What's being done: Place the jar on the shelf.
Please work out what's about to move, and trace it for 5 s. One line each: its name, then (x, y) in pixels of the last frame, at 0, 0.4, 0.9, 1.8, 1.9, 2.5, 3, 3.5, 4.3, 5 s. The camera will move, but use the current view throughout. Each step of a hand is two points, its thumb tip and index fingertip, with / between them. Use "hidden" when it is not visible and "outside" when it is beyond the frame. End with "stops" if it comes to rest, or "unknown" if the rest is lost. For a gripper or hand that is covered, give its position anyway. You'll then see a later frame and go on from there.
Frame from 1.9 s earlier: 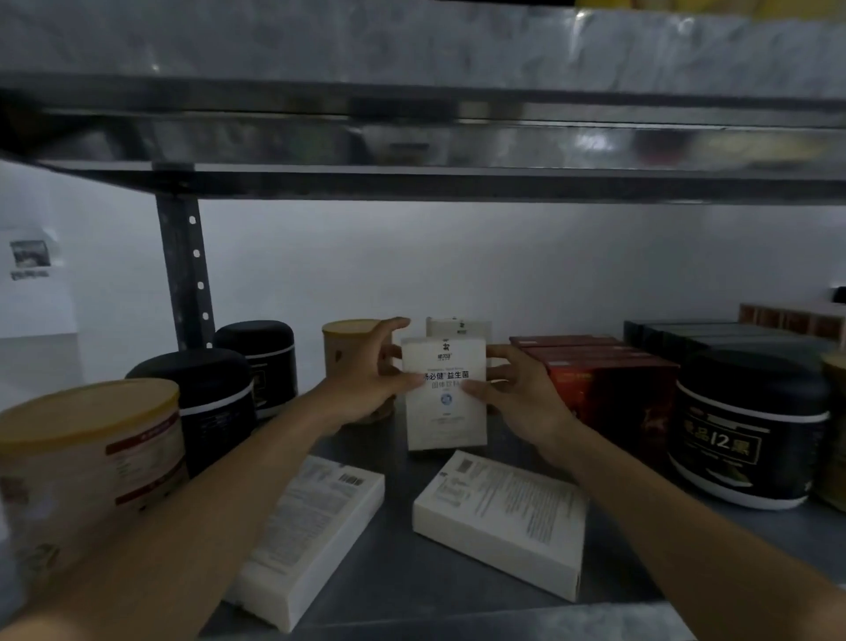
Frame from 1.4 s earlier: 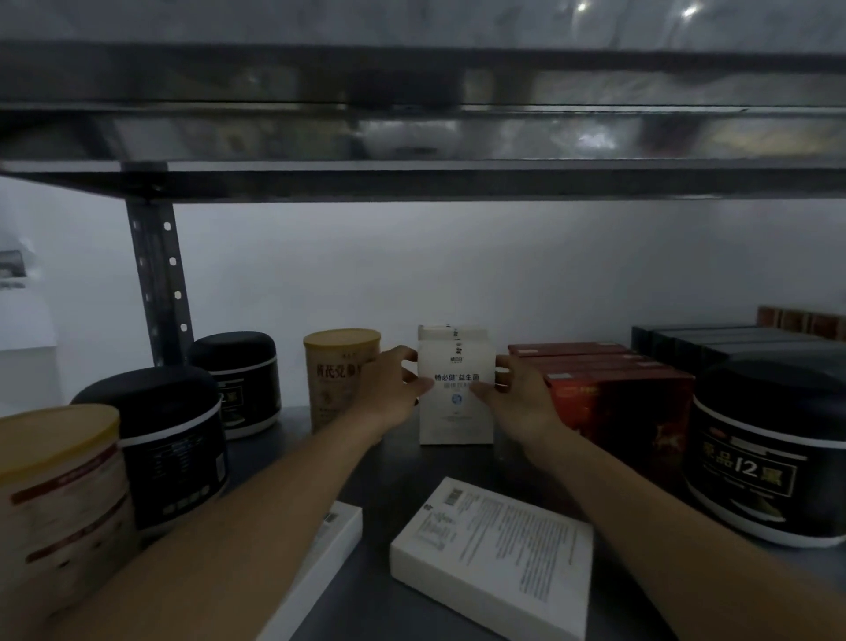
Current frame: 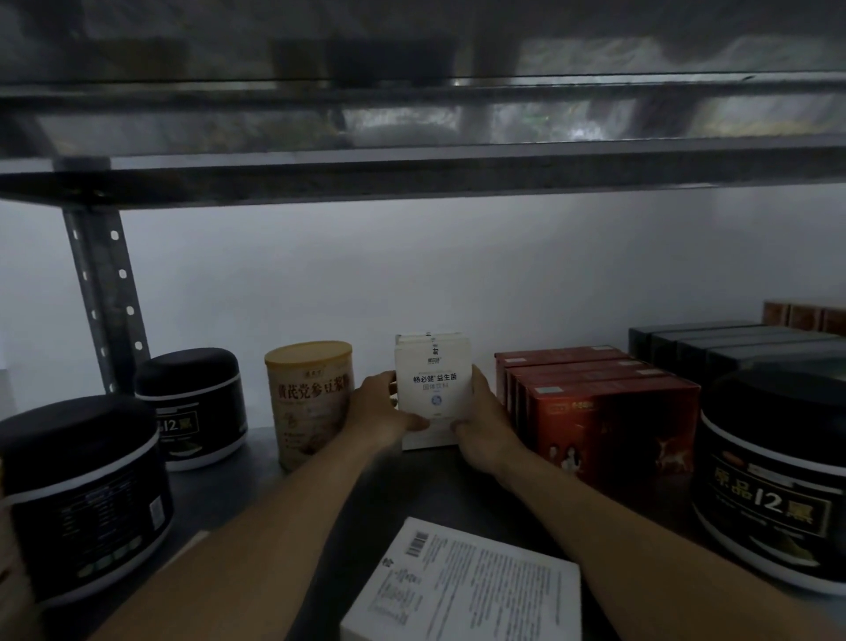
left hand: (430, 428)/(412, 382) (428, 420)/(405, 374) (432, 419)/(403, 368) (421, 410)/(382, 367) (420, 408)/(383, 369) (417, 403)/(397, 359) (426, 396)/(402, 353) (418, 396)/(397, 355) stops
right hand: (463, 430)/(459, 362) (452, 421)/(461, 360) (452, 410)/(456, 372) (438, 419)/(448, 387) (424, 414)/(447, 385) (423, 405)/(432, 387) (431, 404)/(441, 374) (448, 409)/(460, 378) (442, 412)/(449, 380) (440, 413)/(451, 382)

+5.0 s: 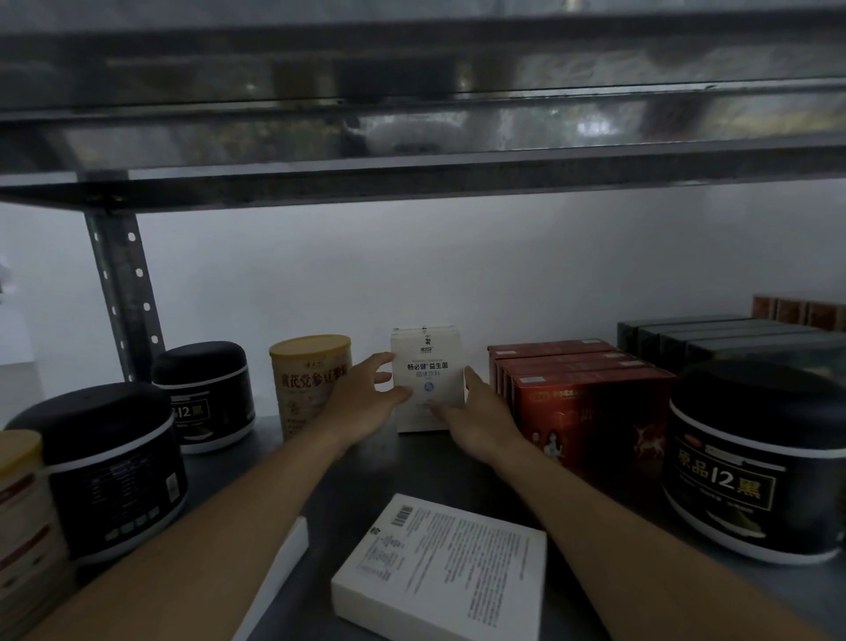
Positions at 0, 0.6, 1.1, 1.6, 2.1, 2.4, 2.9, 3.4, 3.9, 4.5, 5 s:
small white box: (428, 382) (429, 382) (430, 381) (430, 381) (429, 383) (430, 383) (431, 382) (431, 384) (426, 392) (423, 399) (406, 394)
small white box: (443, 568) (443, 568) (443, 568) (443, 568) (443, 568) (443, 568) (443, 568) (443, 568) (443, 568) (444, 562) (474, 427)
left hand: (410, 384)/(394, 348) (408, 384)/(391, 347) (415, 381)/(397, 343) (410, 380)/(393, 344) (406, 379)/(385, 344) (404, 379)/(383, 344) (409, 374)/(395, 338) (410, 374)/(389, 337) (412, 374)/(391, 341) (416, 373)/(395, 343) (403, 361)/(383, 345)
right hand: (432, 401)/(444, 373) (434, 399)/(445, 369) (434, 399)/(442, 369) (433, 400)/(446, 368) (437, 399)/(451, 365) (435, 398)/(447, 366) (438, 388)/(447, 366) (427, 394)/(454, 368) (388, 480)/(417, 416) (366, 612)/(386, 489) (452, 388)/(454, 356)

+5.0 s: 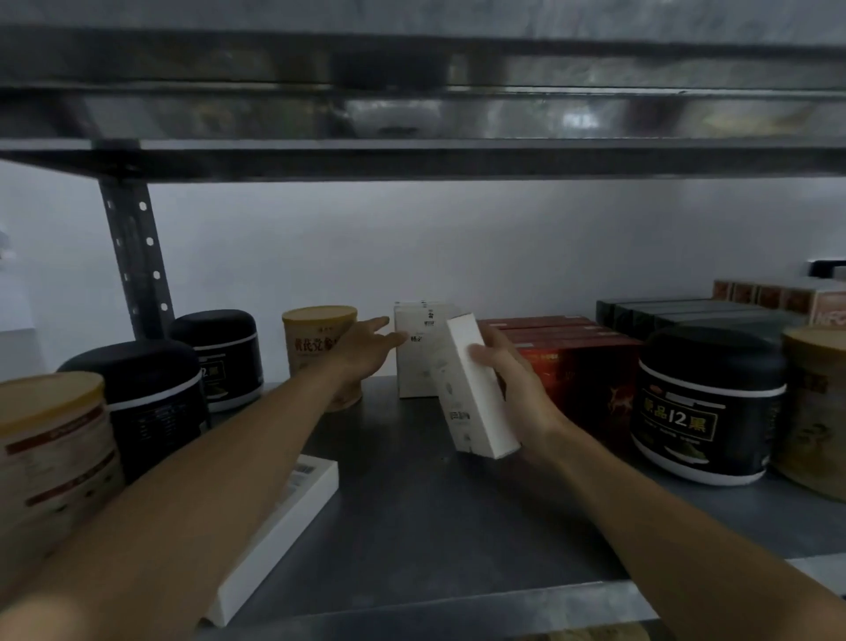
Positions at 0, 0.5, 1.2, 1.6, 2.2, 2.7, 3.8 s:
small white box: (472, 386) (469, 384) (426, 364) (399, 353) (431, 379) (432, 363) (431, 358)
left hand: (407, 329)/(386, 316) (395, 331)/(379, 307) (399, 362)/(387, 326) (367, 411)/(359, 371) (418, 380)/(405, 355) (404, 369)/(384, 345) (416, 370)/(403, 336)
right hand: (460, 343)/(458, 320) (478, 344)/(460, 341) (485, 329)/(434, 343) (429, 361)/(434, 341) (448, 374)/(456, 341) stops

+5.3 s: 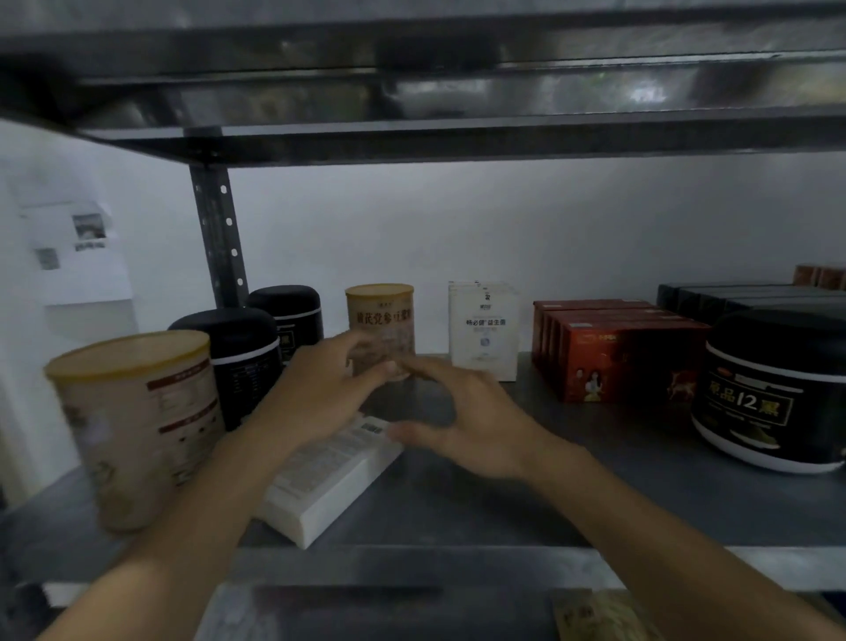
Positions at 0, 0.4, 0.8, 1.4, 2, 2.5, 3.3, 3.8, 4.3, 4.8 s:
small white box: (328, 476) (335, 458) (398, 412) (435, 355) (441, 341) (482, 357) (486, 345) stops
left hand: (398, 359)/(391, 333) (340, 387)/(329, 346) (383, 457)/(389, 394) (423, 374)/(417, 350) (448, 319)/(424, 287) (483, 361)/(455, 320) (471, 361)/(463, 334) (473, 361)/(462, 339) (473, 362)/(460, 340) (469, 352)/(448, 335)
right hand: (386, 424)/(391, 353) (365, 477)/(353, 418) (416, 406)/(416, 381) (476, 347)/(485, 323) (468, 369)/(482, 305) (495, 378)/(507, 350) (501, 366)/(513, 353) (505, 365)/(517, 353) (506, 364)/(520, 350) (506, 362)/(527, 351)

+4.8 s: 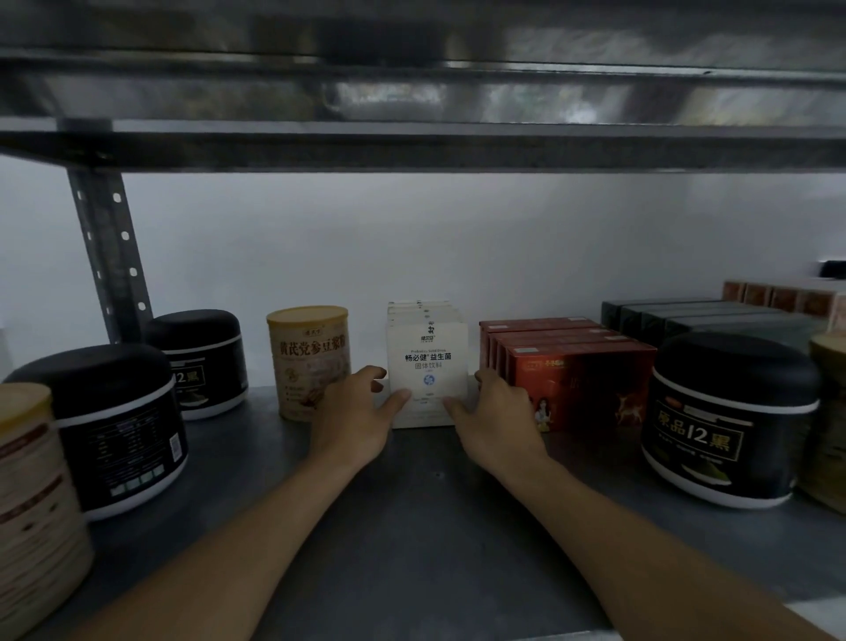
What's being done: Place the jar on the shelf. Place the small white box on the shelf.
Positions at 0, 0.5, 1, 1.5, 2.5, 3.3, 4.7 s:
black jar with white bands: (727, 419) (727, 419) (727, 419) (737, 426) outside outside (442, 452)
tan can with yellow lid: (825, 423) (825, 423) (825, 423) (825, 423) (808, 409) (607, 395) (296, 407)
left hand: (407, 385)/(384, 365) (419, 410)/(388, 379) (528, 465)/(483, 406) (582, 481)/(534, 420) outside/(817, 347) (754, 436)/(570, 302) (342, 423)/(247, 335)
right hand: (447, 395)/(471, 380) (476, 436)/(524, 385) (677, 409)/outside (679, 430)/(812, 342) outside outside (388, 486)/(481, 346)

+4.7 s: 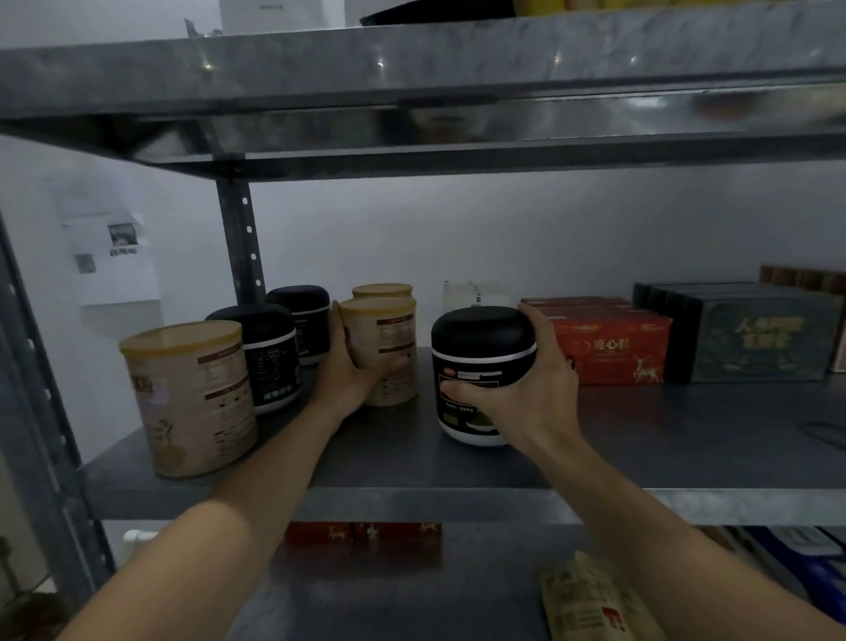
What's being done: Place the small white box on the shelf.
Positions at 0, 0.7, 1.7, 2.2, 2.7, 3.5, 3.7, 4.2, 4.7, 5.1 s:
black jar with white bands: (484, 375) (424, 392) (505, 379) (492, 388) (279, 441) (209, 407) (214, 401) stops
tan can with yellow lid: (379, 350) (354, 318) stops
tan can with yellow lid: (193, 398) (193, 398) (356, 383) (374, 388) stops
black jar with white bands: (262, 357) (262, 357) (262, 357) (262, 357) (262, 357) (262, 357) (262, 357) (262, 357) (258, 324) (252, 286)
left hand: (413, 359)/(347, 298) (260, 392)/(190, 363) (398, 400)/(317, 315) (391, 435)/(336, 344) (285, 539)/(184, 370) (195, 466)/(172, 350) (203, 455)/(173, 345) (170, 328)/(199, 328) (224, 314)/(223, 293) (230, 301)/(210, 267)
right hand: (447, 388)/(514, 302) (380, 408)/(452, 312) (464, 392)/(542, 290) (450, 405)/(536, 282) (235, 437)/(325, 297) (162, 397)/(224, 328) (174, 392)/(234, 326) (216, 291)/(261, 304) (207, 295)/(272, 290) (225, 245)/(267, 243)

